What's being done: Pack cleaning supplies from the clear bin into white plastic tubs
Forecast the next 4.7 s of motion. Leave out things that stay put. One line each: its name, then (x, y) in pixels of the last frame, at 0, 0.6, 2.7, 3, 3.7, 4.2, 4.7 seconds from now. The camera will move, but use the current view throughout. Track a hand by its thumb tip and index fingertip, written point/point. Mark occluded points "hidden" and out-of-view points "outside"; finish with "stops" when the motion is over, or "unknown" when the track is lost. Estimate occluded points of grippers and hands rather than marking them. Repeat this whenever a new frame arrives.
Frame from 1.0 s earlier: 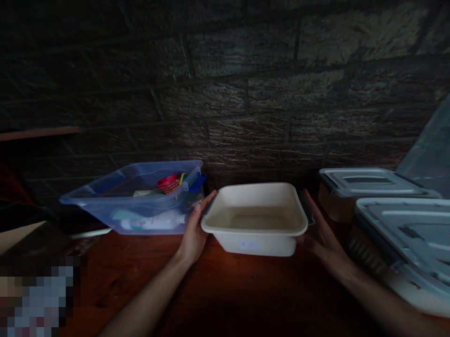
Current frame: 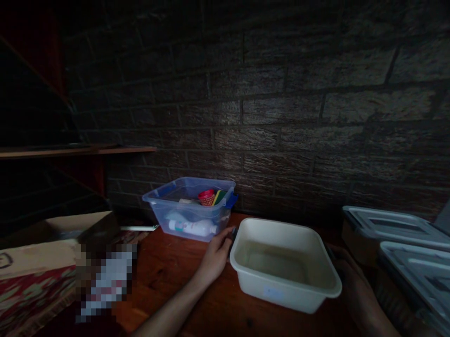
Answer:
green cleaning cloth: (187, 201) (187, 201) (197, 188) (195, 184) (197, 162) (258, 208) (288, 208)
left hand: (234, 234)/(240, 228) (228, 233)/(231, 225) (197, 169)/(197, 169) (193, 156)/(192, 155) (213, 118)/(219, 116) (229, 130)/(230, 129) (242, 156)/(245, 162)
right hand: (332, 258)/(324, 246) (323, 243)/(324, 224) (195, 176)/(199, 173) (196, 180)/(201, 178) (203, 165)/(215, 153) (306, 158)/(301, 172) (346, 159)/(337, 179)

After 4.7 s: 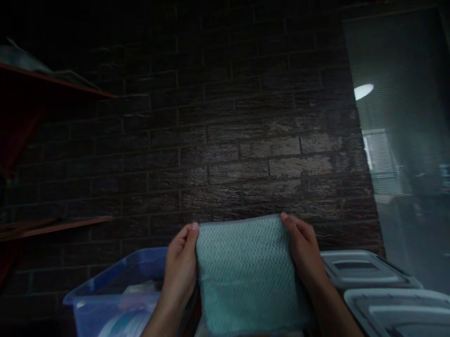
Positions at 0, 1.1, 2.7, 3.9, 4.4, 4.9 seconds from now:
left hand: (199, 224)/(205, 229) (198, 228)/(201, 238) (199, 229)/(201, 238) (192, 228)/(195, 237) (196, 230)/(196, 230) (199, 231)/(194, 227)

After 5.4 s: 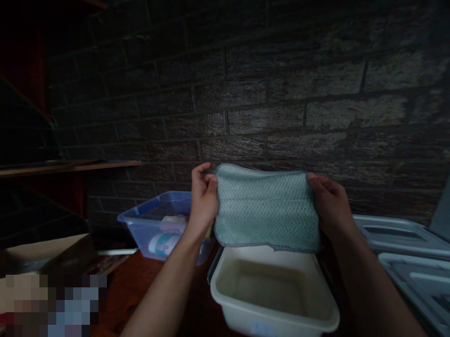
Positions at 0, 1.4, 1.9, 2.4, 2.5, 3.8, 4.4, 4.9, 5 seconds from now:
green cleaning cloth: (267, 209) (264, 207) (270, 210) (260, 212) (260, 224) (271, 218) (279, 216) (279, 212) (277, 211)
left hand: (217, 178)/(210, 166) (226, 177)/(225, 177) (225, 177)/(223, 176) (232, 181)/(233, 174) (245, 192)/(247, 181) (227, 175)/(233, 183) (236, 179)/(238, 187) (235, 177)/(237, 183) (233, 176)/(235, 182)

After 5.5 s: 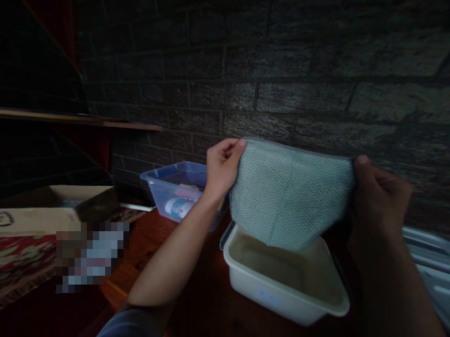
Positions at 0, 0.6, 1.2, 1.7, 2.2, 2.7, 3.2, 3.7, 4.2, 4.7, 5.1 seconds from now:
green cleaning cloth: (290, 193) (287, 188) (288, 188) (300, 194) (301, 195) (298, 194) (294, 195) (290, 198) (291, 196) (294, 202) (300, 200)
left hand: (248, 142)/(249, 148) (244, 140)/(246, 144) (246, 143)/(248, 145) (258, 150)/(257, 158) (254, 152)/(255, 159) (252, 149)/(252, 155) (249, 144)/(249, 158) (244, 141)/(248, 151) (246, 144)/(248, 154) (249, 155)/(251, 158) (257, 153)/(257, 161)

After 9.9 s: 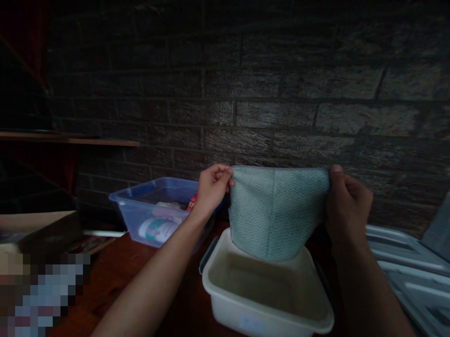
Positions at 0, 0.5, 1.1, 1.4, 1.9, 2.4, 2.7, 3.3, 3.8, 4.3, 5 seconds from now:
green cleaning cloth: (276, 211) (276, 209) (273, 208) (271, 211) (271, 214) (274, 210) (277, 212) (238, 237) (271, 258) (282, 226) (270, 204)
left hand: (233, 170)/(234, 174) (232, 170)/(234, 174) (230, 167)/(231, 172) (230, 165)/(231, 170) (229, 164)/(230, 169) (233, 167)/(233, 168) (237, 170)/(237, 170) (237, 177)/(240, 177) (283, 222)/(283, 189) (256, 198)/(256, 201) (225, 165)/(227, 165)
right hand: (335, 168)/(338, 196) (334, 172)/(333, 195) (334, 171)/(333, 195) (330, 170)/(326, 192) (323, 172)/(320, 183) (330, 171)/(322, 186) (334, 171)/(329, 192) (284, 193)/(275, 196) (265, 207)/(262, 204) (331, 168)/(331, 186) (316, 173)/(313, 179)

